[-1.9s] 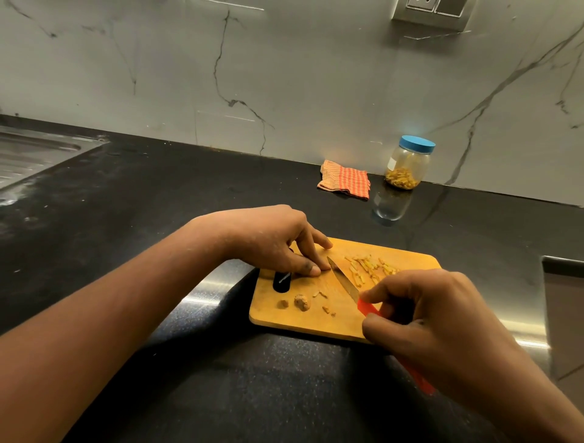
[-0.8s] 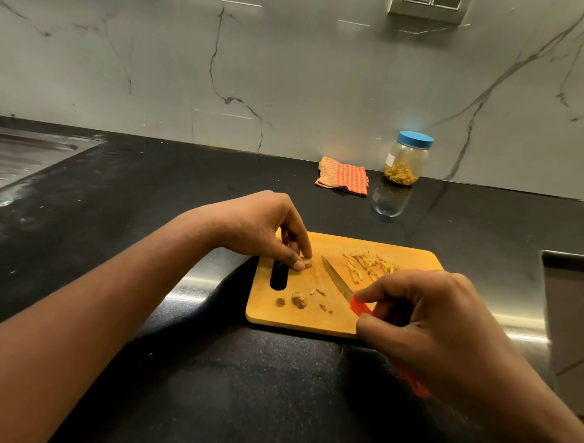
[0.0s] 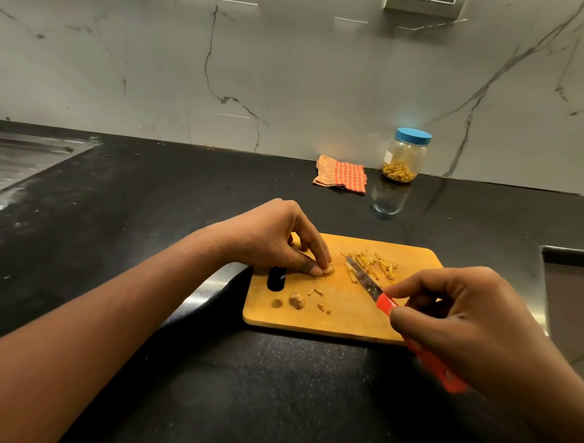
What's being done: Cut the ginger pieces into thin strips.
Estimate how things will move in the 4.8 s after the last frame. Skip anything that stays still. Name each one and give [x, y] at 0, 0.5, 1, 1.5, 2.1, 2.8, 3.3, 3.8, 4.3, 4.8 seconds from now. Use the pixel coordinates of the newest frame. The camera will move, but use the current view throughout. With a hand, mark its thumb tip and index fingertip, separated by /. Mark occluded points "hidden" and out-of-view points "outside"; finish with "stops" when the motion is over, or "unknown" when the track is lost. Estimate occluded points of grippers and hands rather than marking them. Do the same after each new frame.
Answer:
red-handled knife: [387, 305] [381, 313] [368, 302] [370, 304] [365, 307] [365, 319] [367, 312] [357, 309] [347, 304] [361, 318]
right hand: [385, 316]/[383, 307] [378, 340]/[370, 323] [362, 328]/[354, 307] [365, 327]/[356, 310] [360, 331]/[352, 313] [347, 330]/[333, 305] [360, 337]/[352, 318] [348, 333]/[335, 306] [322, 300]/[319, 285] [340, 324]/[329, 297]

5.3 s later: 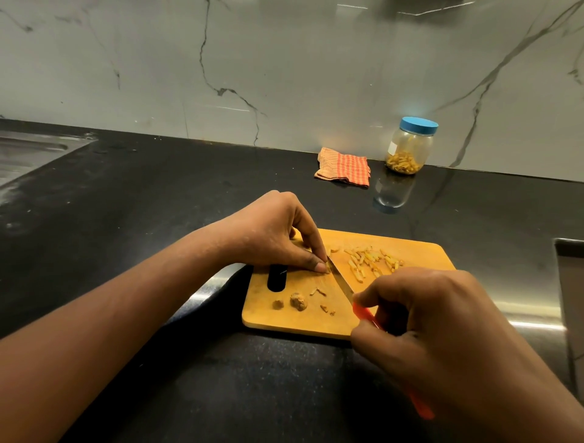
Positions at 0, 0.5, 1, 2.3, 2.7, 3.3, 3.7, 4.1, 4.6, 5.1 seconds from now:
red-handled knife: [363, 312] [362, 304] [372, 317] [359, 320] [363, 315] [357, 312] [346, 302] [360, 320] [371, 320] [374, 326]
left hand: [330, 265]/[334, 258] [329, 264]/[331, 259] [329, 264]/[333, 258] [329, 264]/[334, 259] [327, 263]/[331, 259] [325, 264]/[330, 260] [325, 265]/[328, 262] [324, 263]/[330, 260] [317, 264]/[319, 260] [321, 264]/[334, 263]
right hand: [343, 326]/[333, 297] [348, 322]/[337, 296] [365, 346]/[356, 326] [332, 319]/[324, 295] [352, 339]/[343, 316] [339, 327]/[331, 300] [322, 300]/[317, 275] [341, 340]/[335, 313] [361, 348]/[351, 328] [373, 354]/[357, 334]

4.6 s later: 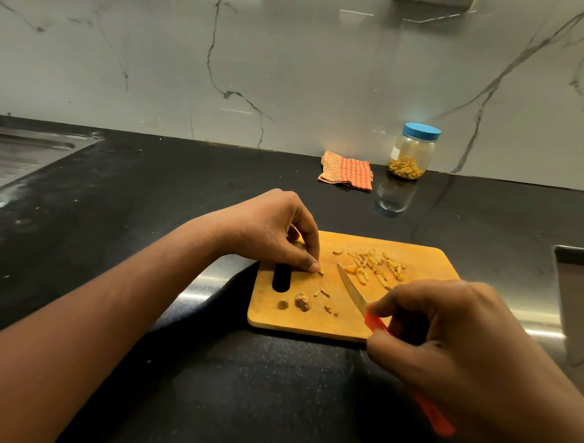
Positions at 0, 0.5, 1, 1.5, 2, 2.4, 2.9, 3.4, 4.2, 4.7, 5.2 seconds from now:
red-handled knife: [375, 322] [379, 327] [432, 346] [394, 325] [371, 312] [371, 310] [373, 309] [374, 310] [364, 306] [383, 316] [385, 310]
left hand: [322, 266]/[323, 262] [325, 266]/[338, 265] [325, 264]/[339, 261] [323, 264]/[337, 261] [321, 265]/[338, 265] [322, 264]/[338, 267] [323, 264]/[340, 267] [318, 258]/[343, 241] [321, 261]/[352, 224] [317, 257]/[331, 218] [322, 256]/[332, 224]
right hand: [366, 348]/[355, 329] [378, 354]/[362, 335] [433, 376]/[416, 342] [398, 362]/[375, 336] [372, 339]/[354, 325] [372, 334]/[353, 322] [373, 334]/[355, 320] [376, 337]/[358, 320] [358, 323]/[342, 306] [391, 351]/[370, 333] [395, 342]/[360, 316]

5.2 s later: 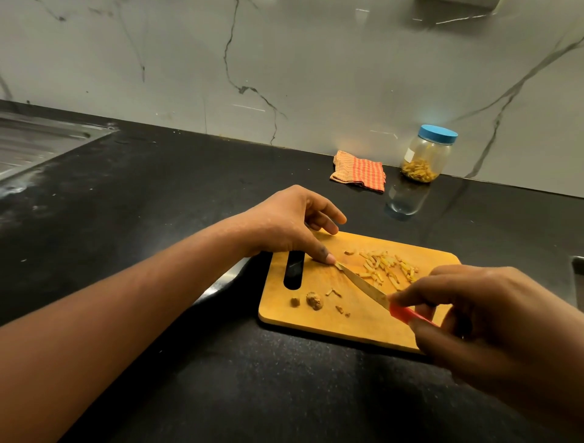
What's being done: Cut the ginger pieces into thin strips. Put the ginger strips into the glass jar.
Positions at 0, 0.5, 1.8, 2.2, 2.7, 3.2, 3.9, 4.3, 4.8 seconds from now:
red-handled knife: [402, 312] [382, 298] [384, 313] [423, 302] [411, 297] [413, 306] [414, 292] [366, 274] [357, 279]
pile of ginger strips: [386, 268] [386, 268] [386, 268] [405, 271] stops
left hand: [335, 255]/[345, 223] [336, 256]/[345, 218] [332, 250]/[347, 235] [331, 245]/[340, 238] [331, 244]/[340, 239] [333, 247]/[341, 242] [332, 244]/[341, 237] [320, 236]/[329, 235] [323, 238]/[329, 236]
right hand: [413, 346]/[376, 317] [373, 315]/[352, 291] [383, 337]/[363, 304] [424, 321]/[410, 303] [412, 309]/[398, 292] [420, 321]/[406, 306] [421, 306]/[413, 289] [359, 271]/[355, 265] [344, 283]/[343, 261]

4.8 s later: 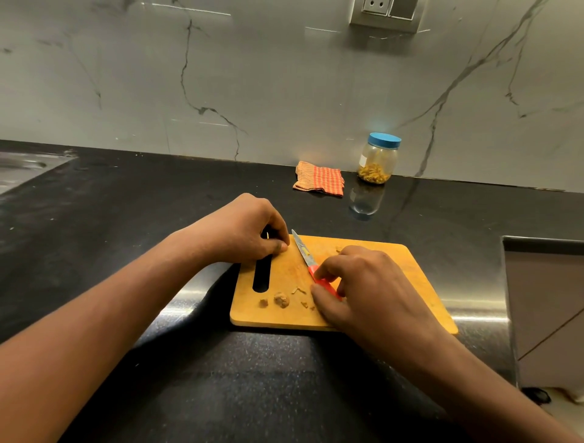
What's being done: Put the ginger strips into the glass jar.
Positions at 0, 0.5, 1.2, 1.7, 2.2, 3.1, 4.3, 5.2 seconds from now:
glass jar: [378, 164] [378, 164] [378, 164] [378, 164] [378, 164] [378, 164] [378, 166] [337, 202]
blue jar lid: [384, 140] [384, 140] [384, 140] [384, 140] [384, 140] [384, 140] [383, 140] [343, 160]
left hand: [286, 243]/[293, 241] [297, 245]/[310, 233] [296, 244]/[305, 243] [295, 244]/[303, 240] [294, 245]/[301, 243] [312, 223]/[316, 214] [369, 180]/[354, 163] [353, 211]/[330, 171]
right hand: [304, 280]/[303, 261] [320, 254]/[317, 249] [318, 248]/[319, 244] [322, 252]/[305, 248] [314, 252]/[312, 249] [367, 222]/[358, 217] [367, 144]/[381, 135] [322, 164]/[344, 164]

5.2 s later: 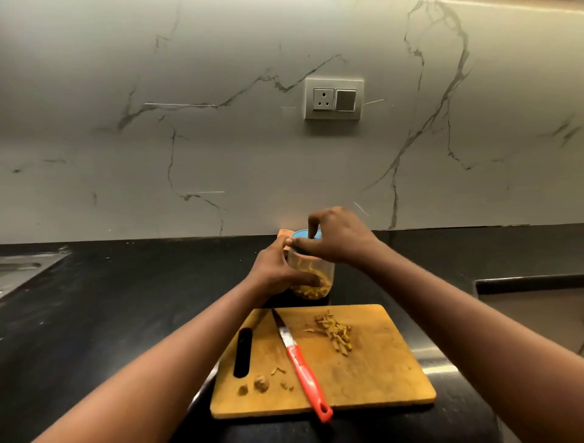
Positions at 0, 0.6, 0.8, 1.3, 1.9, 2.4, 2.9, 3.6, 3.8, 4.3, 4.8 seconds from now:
glass jar: [311, 271] [307, 274] [307, 276] [306, 278] [306, 278] [298, 272] stops
blue jar lid: [308, 236] [305, 246] [303, 245] [304, 247] [305, 243] [338, 249] [346, 290] [340, 293] stops
pile of ginger strips: [335, 332] [335, 332] [335, 332] [335, 332] [335, 332] [335, 332] [335, 332] [330, 325] [330, 326] [332, 328] [333, 284]
left hand: [324, 280]/[302, 243] [321, 279]/[300, 243] [320, 284]/[302, 249] [320, 286]/[304, 250] [319, 286]/[305, 251] [311, 287]/[287, 247] [303, 295]/[279, 250] [322, 326]/[332, 309] [316, 328]/[329, 313] [321, 318]/[327, 308] [311, 286]/[313, 277]
right hand: [290, 242]/[311, 237] [283, 246]/[306, 236] [305, 256]/[281, 243] [295, 256]/[282, 240] [305, 250]/[282, 236] [334, 253]/[345, 230] [345, 300]/[352, 276] [325, 331]/[327, 314] [329, 324]/[326, 312] [329, 321]/[328, 315] [336, 283]/[335, 279]

